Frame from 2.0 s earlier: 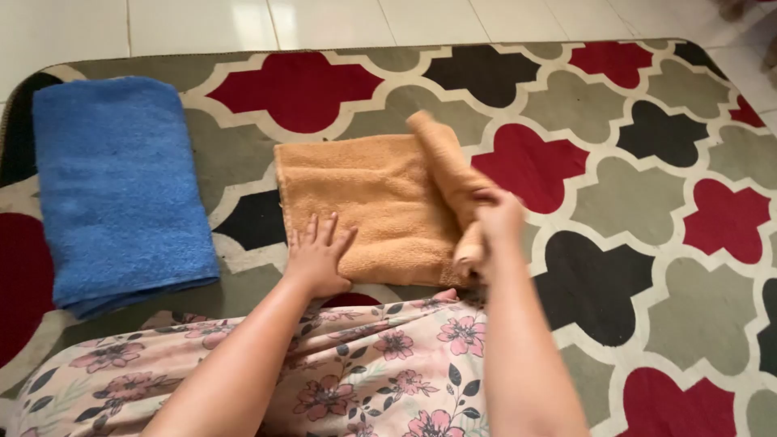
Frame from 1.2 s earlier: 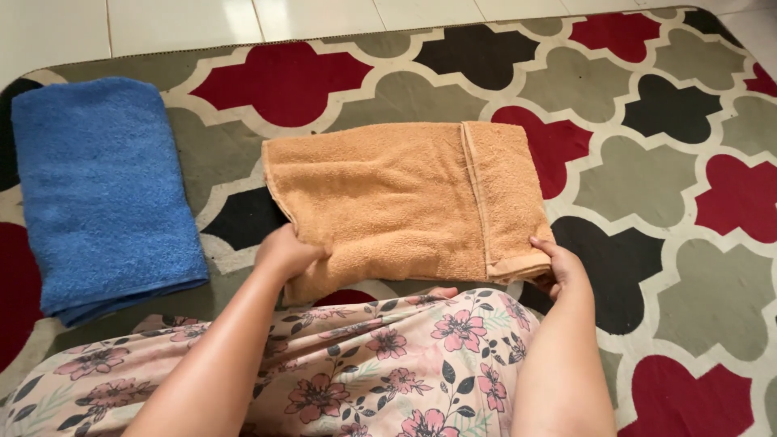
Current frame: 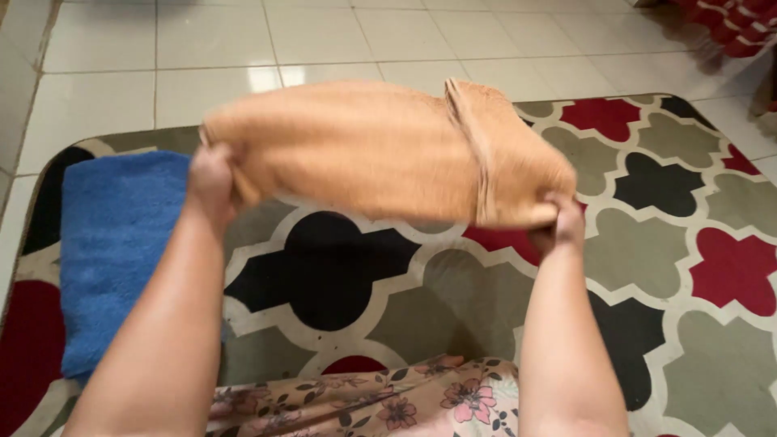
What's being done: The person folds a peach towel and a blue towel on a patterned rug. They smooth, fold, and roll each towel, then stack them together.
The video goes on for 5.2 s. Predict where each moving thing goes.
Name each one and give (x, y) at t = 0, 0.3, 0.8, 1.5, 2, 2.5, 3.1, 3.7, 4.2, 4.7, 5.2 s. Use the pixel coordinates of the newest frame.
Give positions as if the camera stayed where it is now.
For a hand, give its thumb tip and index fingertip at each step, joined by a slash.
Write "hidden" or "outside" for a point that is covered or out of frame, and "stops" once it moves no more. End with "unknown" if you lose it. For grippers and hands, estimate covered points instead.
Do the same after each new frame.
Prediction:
peach towel: (382, 152) (377, 231) (374, 247) (371, 241) (400, 241) (400, 241) (400, 241) (400, 237) (407, 239) (409, 240) (402, 241)
left hand: (238, 146)/(241, 118) (267, 276)/(257, 260) (254, 300)/(232, 271) (353, 294)/(335, 255) (354, 292)/(336, 253) (351, 292)/(338, 256) (328, 316)/(334, 296) (323, 296)/(334, 288) (292, 298)/(294, 294) (254, 265)/(259, 255) (227, 209)/(239, 198)
right hand: (550, 194)/(545, 182) (518, 278)/(516, 272) (517, 294)/(520, 293) (489, 251)/(483, 242) (625, 263)/(643, 258) (510, 273)/(529, 254) (425, 314)/(436, 295) (406, 297)/(403, 293) (478, 285)/(475, 287) (526, 273)/(522, 271) (549, 255)/(554, 245)

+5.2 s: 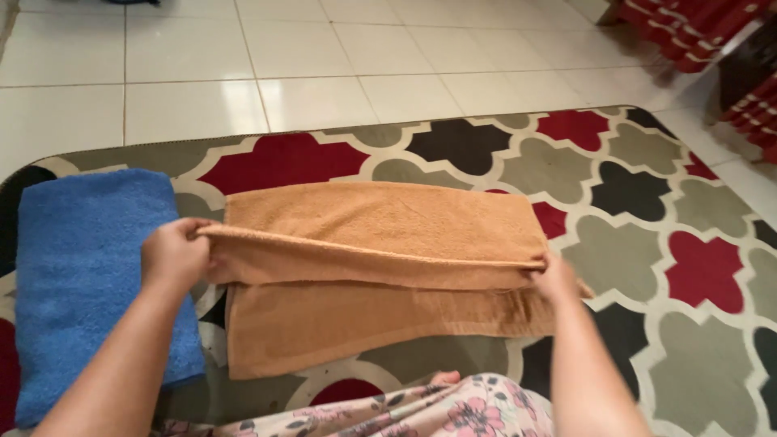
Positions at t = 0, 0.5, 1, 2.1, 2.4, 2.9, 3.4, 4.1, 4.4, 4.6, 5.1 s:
peach towel: (388, 265) (372, 222) (382, 221) (385, 237) (383, 250) (382, 256) (387, 256) (383, 249) (367, 241) (370, 244) (322, 262)
left hand: (202, 239)/(214, 227) (187, 107)/(189, 96) (286, 230)/(270, 197) (246, 339)/(222, 347) (234, 383)/(213, 387) (237, 373)/(228, 374) (231, 369)/(209, 350) (282, 364)/(272, 331) (317, 369)/(324, 335) (317, 379)/(320, 338) (279, 370)/(275, 357)
right hand: (532, 271)/(536, 261) (525, 122)/(519, 114) (469, 229)/(478, 205) (589, 318)/(584, 315) (619, 347)/(598, 353) (580, 354)/(578, 354) (587, 354)/(592, 355) (577, 336)/(582, 339) (561, 312)/(561, 312) (560, 286)/(559, 289) (328, 269)/(336, 264)

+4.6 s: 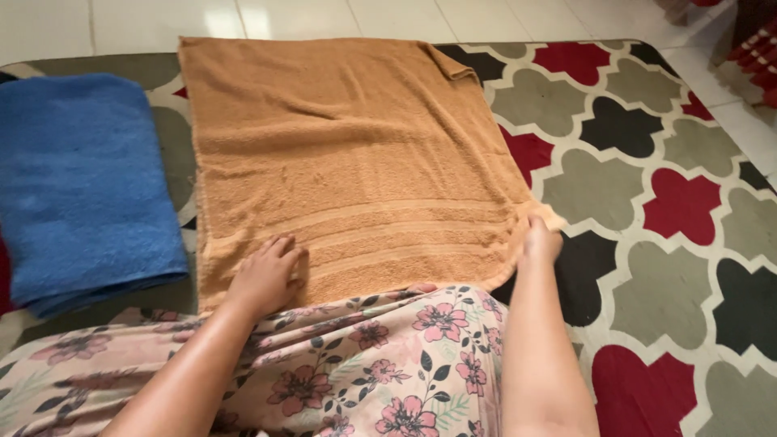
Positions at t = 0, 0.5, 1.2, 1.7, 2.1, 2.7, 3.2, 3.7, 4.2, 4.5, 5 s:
peach towel: (352, 170) (299, 167) (285, 174) (281, 172) (288, 167) (290, 165) (295, 167) (316, 154) (313, 155) (307, 174) (287, 180)
left hand: (298, 284)/(301, 249) (263, 275)/(260, 266) (210, 282)/(207, 276) (226, 269)/(223, 247) (266, 274)/(275, 256) (255, 272)/(263, 258) (246, 263)/(219, 262) (312, 227)/(325, 231) (330, 210)/(334, 213) (314, 272)/(317, 265) (262, 273)/(266, 263)
right hand: (532, 210)/(531, 215) (307, 178)/(314, 175) (220, 311)/(214, 298) (296, 286)/(285, 265) (395, 249)/(398, 245) (387, 267)/(405, 245) (404, 254)/(408, 253) (410, 235)/(450, 245) (342, 255)/(342, 222) (342, 236)/(342, 237) (297, 277)/(288, 262)

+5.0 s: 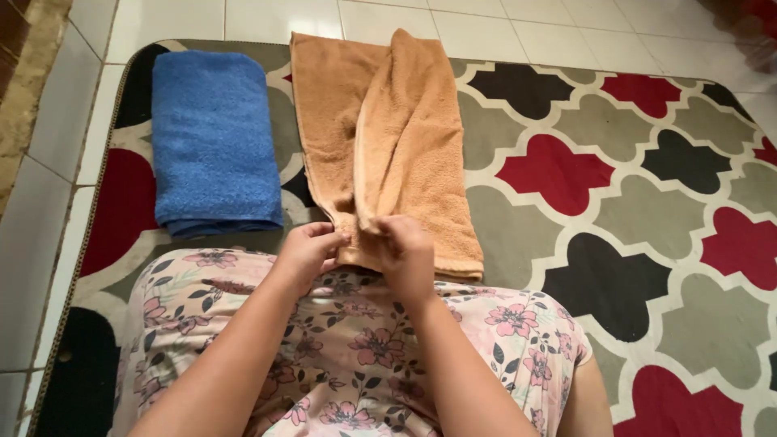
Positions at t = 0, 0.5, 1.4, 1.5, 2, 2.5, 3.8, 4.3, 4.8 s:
peach towel: (386, 152) (387, 151) (409, 128) (423, 135) (520, 214) (492, 208) (486, 211) (490, 198) (480, 126)
left hand: (345, 234)/(345, 228) (338, 223)/(341, 228) (383, 205)/(377, 205) (377, 182)/(369, 180) (398, 181)/(396, 181) (418, 155)/(404, 139) (362, 206)/(348, 202) (329, 108)/(335, 115) outside
right hand: (383, 235)/(378, 221) (360, 247)/(356, 234) (455, 222)/(452, 224) (500, 222)/(499, 226) (718, 277)/(708, 272) (576, 255)/(587, 251) (609, 277)/(623, 274) (700, 293)/(708, 289) outside

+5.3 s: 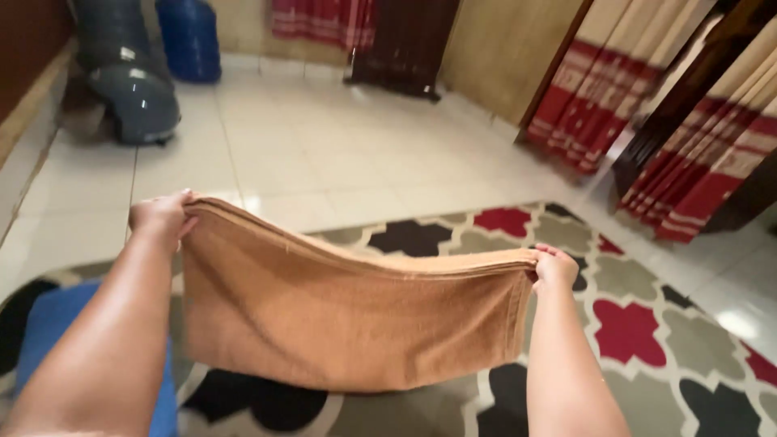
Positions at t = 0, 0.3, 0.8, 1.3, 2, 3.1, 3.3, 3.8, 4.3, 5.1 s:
peach towel: (358, 316) (381, 178) (367, 310) (367, 316) (358, 326) (354, 318) (354, 318) (358, 318) (324, 319) (292, 325)
left hand: (188, 184)/(185, 189) (157, 101)/(164, 102) (208, 354)/(208, 360) (204, 344)/(189, 355) (315, 317)/(309, 297) (327, 320)/(321, 292) (326, 323)/(317, 295) (340, 328)/(323, 302) (369, 338)/(373, 340) (391, 282)/(380, 273)
right hand: (538, 247)/(540, 241) (593, 210)/(603, 203) (527, 395)/(533, 389) (543, 398)/(553, 390) (496, 317)/(498, 314) (484, 320)/(504, 313) (509, 349)/(536, 359) (500, 348)/(503, 328) (382, 360)/(387, 324) (412, 334)/(422, 332)

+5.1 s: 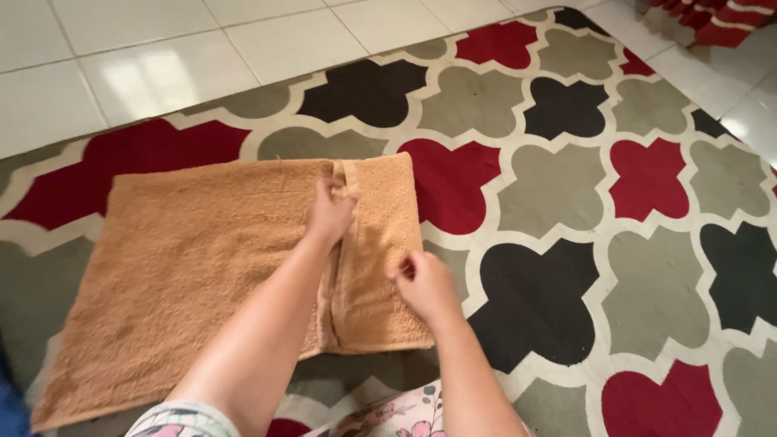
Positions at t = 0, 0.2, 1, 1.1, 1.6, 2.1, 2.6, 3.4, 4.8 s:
peach towel: (237, 267) (252, 260) (253, 262) (263, 261) (281, 273) (282, 274) (278, 284) (286, 274) (299, 279)
left hand: (355, 199)/(339, 187) (350, 200)/(343, 170) (372, 275)/(359, 227) (384, 312)/(365, 268) (415, 337)/(402, 283) (356, 274)/(352, 251) (356, 200)/(346, 174) (366, 314)/(328, 267) (359, 319)/(356, 283)
right hand: (387, 276)/(402, 269) (405, 266)/(419, 251) (398, 276)/(431, 263) (400, 280)/(427, 264) (437, 300)/(435, 283) (442, 298)/(446, 294) (428, 287)/(442, 283) (437, 276)/(445, 285) (456, 214)/(466, 238)

